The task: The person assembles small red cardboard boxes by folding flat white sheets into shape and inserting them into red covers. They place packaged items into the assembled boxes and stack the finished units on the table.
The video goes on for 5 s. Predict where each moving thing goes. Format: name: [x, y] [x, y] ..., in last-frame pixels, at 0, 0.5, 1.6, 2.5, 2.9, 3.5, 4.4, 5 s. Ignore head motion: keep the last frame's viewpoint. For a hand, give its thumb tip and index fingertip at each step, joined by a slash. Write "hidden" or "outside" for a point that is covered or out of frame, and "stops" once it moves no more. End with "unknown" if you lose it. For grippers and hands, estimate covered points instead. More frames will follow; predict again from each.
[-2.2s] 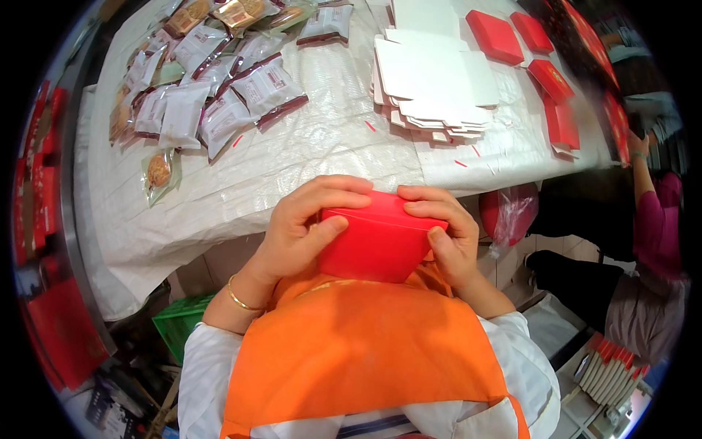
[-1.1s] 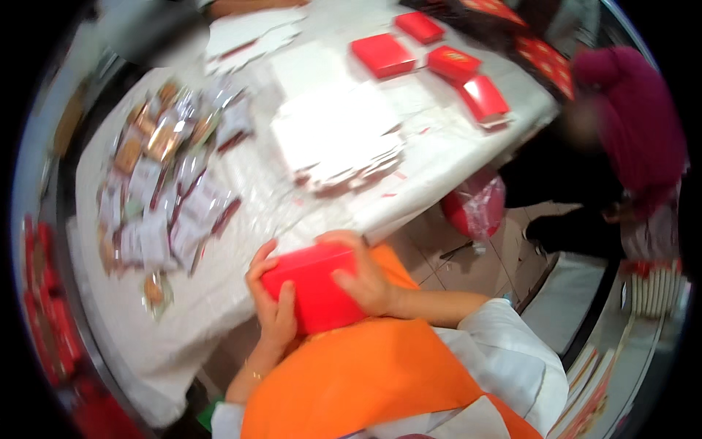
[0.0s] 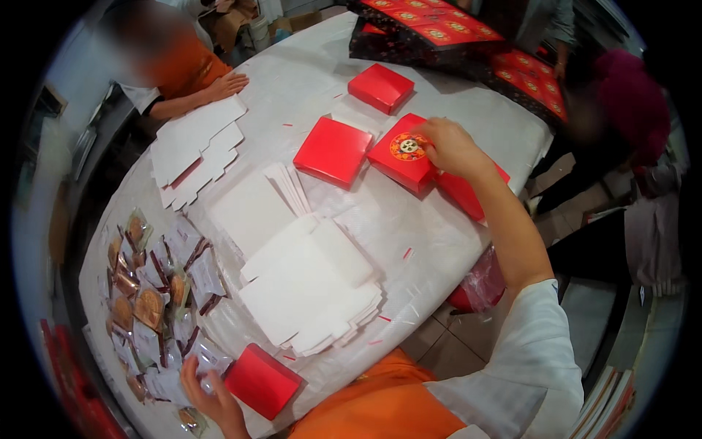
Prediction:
small red cardboard box: [262, 381] [262, 381] [262, 381] [262, 381] [262, 381] [262, 381] [262, 381] [267, 366]
small red box with open flap: [332, 151] [314, 146] [241, 260] [352, 215] [405, 229] [380, 175] [373, 191] [373, 191]
small red box with round emblem: [381, 88] [381, 88] [366, 71] [438, 215] [460, 276] [473, 203] [460, 251] [356, 390]
left hand: [209, 375]/[192, 358] [311, 172]/[310, 169] [197, 273]/[206, 254] [338, 215]/[309, 202] [395, 226]/[356, 204] [348, 170]/[314, 155] [174, 355]/[172, 341] [248, 367]/[225, 358]
right hand: [426, 152]/[411, 133] [326, 139]/[329, 124] [364, 70]/[365, 66] [510, 210]/[456, 178] [490, 259]/[469, 247] [490, 183]/[469, 181] [478, 223]/[458, 223] [322, 363]/[311, 352]

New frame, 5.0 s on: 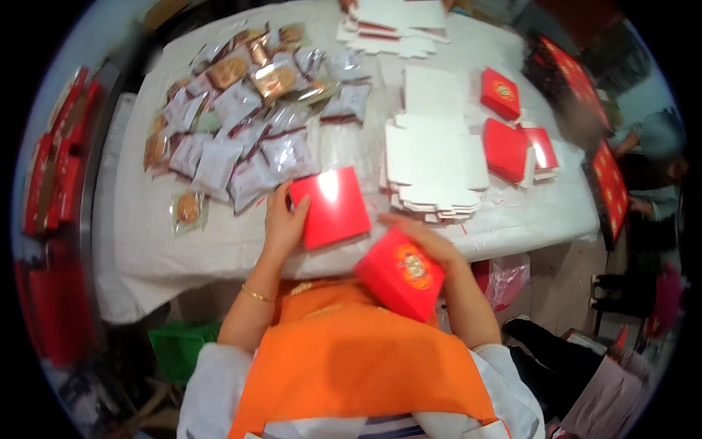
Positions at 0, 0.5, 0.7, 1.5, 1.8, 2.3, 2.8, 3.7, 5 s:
small red cardboard box: [330, 207] [334, 158] [418, 87] [503, 64] stops
small red box with round emblem: [401, 273] [398, 258] [467, 234] [511, 128] [504, 121] [492, 194] [418, 191] [351, 205] [369, 254]
small red box with round emblem: [500, 93] [500, 93] [500, 93] [489, 90] [507, 84] [353, 148] [320, 208] [302, 189] [337, 205]
left hand: [307, 198]/[288, 178] [308, 155]/[282, 134] [394, 72]/[374, 64] [477, 81]/[463, 86] [494, 80]/[483, 76] [313, 144]/[308, 135] [292, 218]/[286, 208] [322, 222]/[313, 195] [324, 216]/[312, 195]
right hand: [398, 227]/[381, 221] [410, 211]/[389, 192] [498, 201]/[477, 183] [538, 113]/[527, 115] [522, 105]/[507, 108] [520, 177]/[502, 169] [467, 163]/[451, 155] [402, 195]/[399, 192] [402, 235]/[383, 231]

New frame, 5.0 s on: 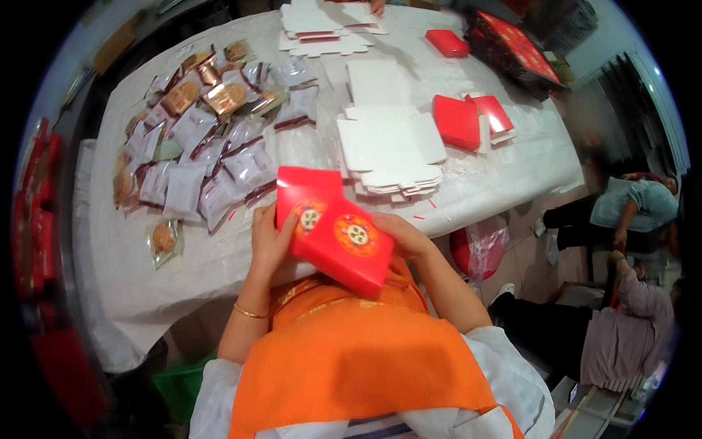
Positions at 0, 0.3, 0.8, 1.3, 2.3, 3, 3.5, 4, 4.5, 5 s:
small red box with round emblem: [346, 245] [330, 231] [311, 218] [290, 204] stops
small red box with round emblem: [306, 203] [249, 212] [256, 209] [287, 266] [266, 272] [287, 286] [293, 279] [310, 283] [321, 272] [335, 277]
wrapped mooncake packet: [250, 168] [250, 168] [250, 168] [250, 168] [259, 125] [251, 257] [285, 251] [308, 258] hidden hidden
left hand: [295, 216]/[280, 198] [238, 230]/[216, 216] [296, 250]/[262, 225] [273, 268]/[251, 240] [264, 285]/[231, 237] [278, 288]/[251, 239] [267, 286]/[262, 254] [264, 271]/[275, 265] [270, 252]/[282, 259] [288, 249]/[300, 233]
right hand: [373, 219]/[355, 220] [351, 208]/[333, 207] [270, 227]/[288, 167] [315, 240]/[297, 205] [270, 125]/[265, 103] [275, 262]/[249, 237] [332, 244]/[324, 233] [352, 248]/[351, 249] [355, 234]/[357, 205] [372, 232]/[360, 229]

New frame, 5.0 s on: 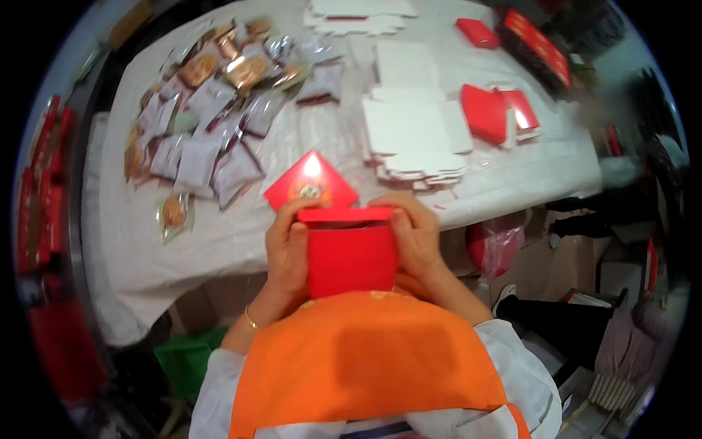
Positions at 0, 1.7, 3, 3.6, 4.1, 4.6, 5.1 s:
small red box with round emblem: [350, 252] [348, 264] [349, 263] [350, 267] [355, 268] stops
left hand: [303, 222]/[317, 206] [311, 250]/[310, 230] [302, 249]/[310, 225] [304, 256]/[311, 232] [302, 254]/[313, 234] [307, 254]/[316, 233] [312, 255]/[320, 232]
right hand: [390, 209]/[378, 206] [374, 233]/[358, 224] [392, 240]/[394, 232] [388, 241]/[393, 233] [396, 251]/[391, 244] [399, 250]/[395, 243] [402, 248]/[401, 242]

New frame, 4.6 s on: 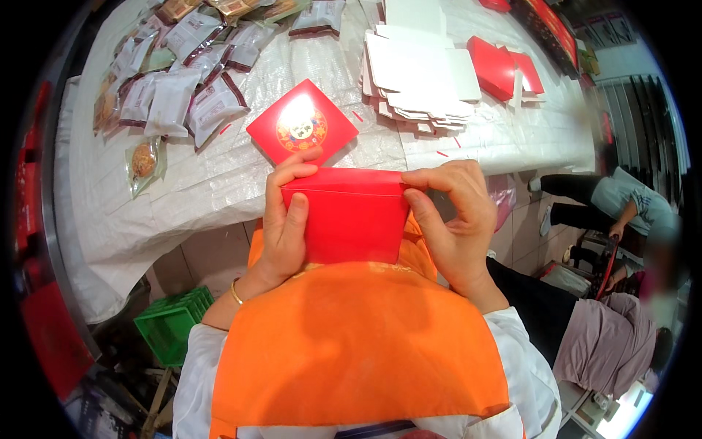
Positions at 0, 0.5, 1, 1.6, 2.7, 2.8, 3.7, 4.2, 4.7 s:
small red box with round emblem: [349, 215] [352, 215] [349, 216] [319, 166] [496, 15] stops
red box with both ends open: [528, 74] [528, 74] [528, 74] [528, 74] [528, 74] [524, 72] [521, 166] [513, 172] [378, 160]
left hand: [301, 194]/[312, 170] [307, 196]/[317, 168] [303, 199]/[309, 173] [276, 144]/[277, 128] [298, 53]/[279, 38] [305, 58]/[293, 39] [444, 154]/[458, 147] [412, 200]/[445, 127] [317, 155]/[295, 109]
right hand: [414, 194]/[413, 185] [415, 193]/[416, 185] [415, 192]/[407, 187] [361, 179]/[381, 125] [511, 59]/[526, 56] [505, 69]/[520, 63] [517, 165]/[527, 169] [484, 154]/[503, 129] [471, 144]/[448, 90]

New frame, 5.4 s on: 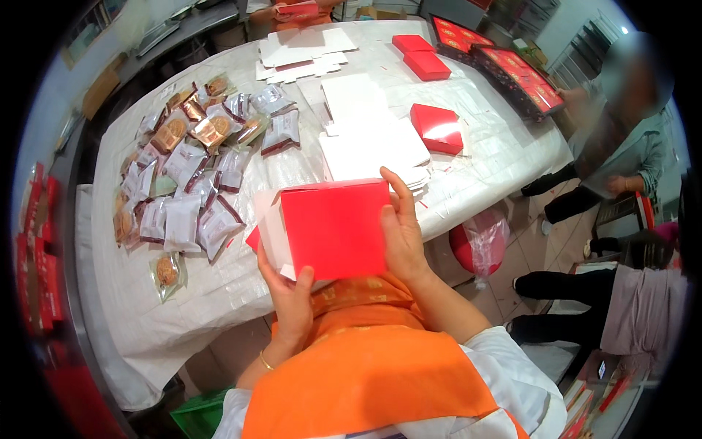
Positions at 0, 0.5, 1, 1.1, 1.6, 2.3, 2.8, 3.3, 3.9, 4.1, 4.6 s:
red box with both ends open: [332, 229] [337, 226] [337, 225] [337, 224] [339, 215] [332, 213] [285, 241] [313, 278] [308, 272] [312, 285] [323, 290]
left hand: [309, 267]/[267, 239] [310, 267]/[269, 239] [310, 267]/[266, 240] [311, 268]/[264, 240] [297, 249]/[250, 221] [310, 271]/[267, 223] [278, 248]/[265, 208] [283, 264]/[286, 229] [287, 241]/[303, 215] [291, 256]/[309, 236] [286, 262]/[308, 250]
right hand: [384, 207]/[383, 173] [384, 210]/[382, 175] [382, 213]/[374, 180] [383, 210]/[373, 178] [384, 193]/[377, 180] [380, 228]/[388, 195] [394, 314]/[371, 285] [355, 238]/[352, 210] [369, 233]/[372, 213] [380, 242]/[367, 232] [385, 254]/[361, 238]

